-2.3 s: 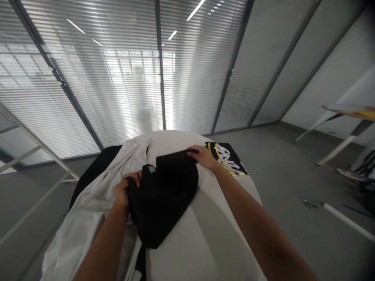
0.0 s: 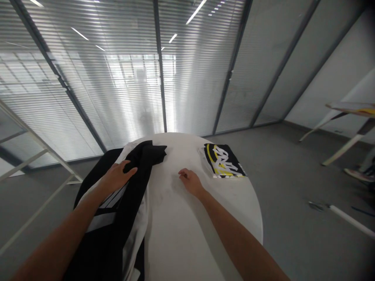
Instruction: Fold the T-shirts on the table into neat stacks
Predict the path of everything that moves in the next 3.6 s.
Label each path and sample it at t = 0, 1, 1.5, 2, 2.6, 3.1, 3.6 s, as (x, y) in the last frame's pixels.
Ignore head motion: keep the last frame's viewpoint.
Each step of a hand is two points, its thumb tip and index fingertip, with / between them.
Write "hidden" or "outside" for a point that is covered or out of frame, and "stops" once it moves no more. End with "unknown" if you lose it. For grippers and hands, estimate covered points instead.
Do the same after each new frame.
black T-shirt with gray logo: (117, 205) (113, 198) (106, 199) stops
black T-shirt with yellow and white print: (224, 161) (224, 161) (224, 161) (222, 158) (221, 157) (218, 147) (169, 178)
left hand: (140, 167)/(132, 158) (121, 165)/(116, 162) (145, 175)/(144, 169) (144, 175)/(144, 170) (143, 175)/(143, 169) (143, 174)/(143, 169) (159, 172)/(160, 168)
right hand: (183, 177)/(179, 175) (183, 178)/(178, 175) (183, 177)/(178, 175) (217, 165)/(218, 162) (219, 163)/(219, 161) (228, 154)/(229, 148) (185, 169)/(183, 165)

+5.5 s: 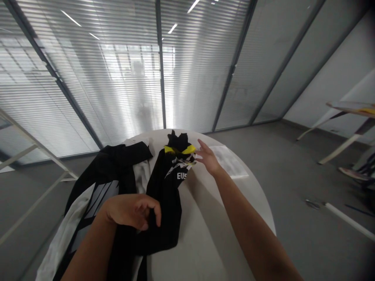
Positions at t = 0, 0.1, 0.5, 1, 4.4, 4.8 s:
black T-shirt with yellow and white print: hidden hidden (174, 199) (173, 198) (100, 207) (100, 207)
plain white T-shirt: (229, 162) (229, 162) (229, 162) (229, 162) (229, 162) (204, 189)
left hand: (147, 234)/(159, 228) (148, 234)/(160, 227) (157, 191)/(162, 188) (165, 183)/(162, 176) (158, 181)/(159, 175) (160, 176)/(159, 170)

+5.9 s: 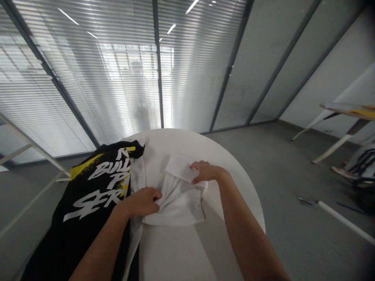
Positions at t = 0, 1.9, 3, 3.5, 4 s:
plain white T-shirt: (179, 195) (180, 203) (177, 214) (92, 190) (100, 186)
left hand: (153, 208)/(151, 204) (169, 196)/(175, 195) (163, 209)/(169, 209) (54, 186)/(73, 172) (101, 212)/(103, 197)
right hand: (193, 183)/(191, 167) (203, 159)/(209, 150) (189, 168)/(187, 170) (132, 136)/(129, 121) (174, 179)/(167, 174)

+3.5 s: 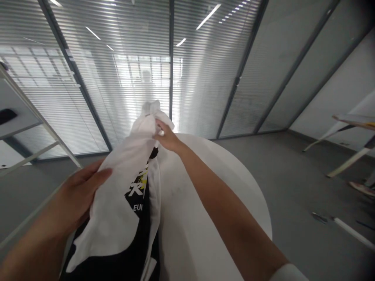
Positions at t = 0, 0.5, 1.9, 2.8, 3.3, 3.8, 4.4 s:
plain white T-shirt: (123, 180) (127, 178) (125, 195) stops
left hand: (116, 168)/(119, 161) (134, 195)/(133, 185) (191, 208)/(186, 189) unknown
right hand: (156, 137)/(154, 125) (187, 177)/(180, 173) (207, 200)/(207, 184) stops

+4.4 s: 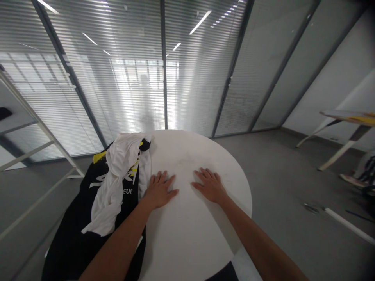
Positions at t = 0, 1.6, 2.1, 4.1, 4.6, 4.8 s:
plain white T-shirt: (114, 181) hidden (125, 169) (157, 77) (177, 108) (178, 169)
right hand: (194, 183)/(196, 171) (195, 183)/(196, 172) (192, 178)/(188, 175) (215, 76)/(207, 79) (245, 99)/(240, 102) (258, 163)/(251, 163)

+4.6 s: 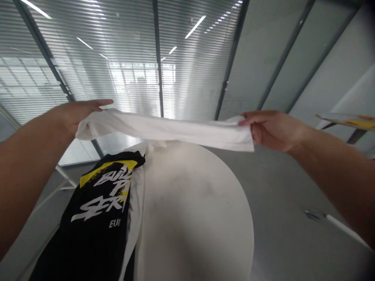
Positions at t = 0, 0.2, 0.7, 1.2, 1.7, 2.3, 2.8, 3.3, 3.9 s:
plain white T-shirt: (167, 131) (169, 203) (169, 225) (186, 218) (177, 216) (178, 207) (180, 206) (174, 211) (177, 203)
right hand: (240, 125)/(235, 127) (258, 208)/(250, 202) (202, 201)/(199, 193) (209, 206)/(200, 192) (184, 180)/(182, 172) (203, 166)/(203, 159) (205, 161)/(204, 156) (168, 179)/(168, 171) (171, 175)/(170, 168)

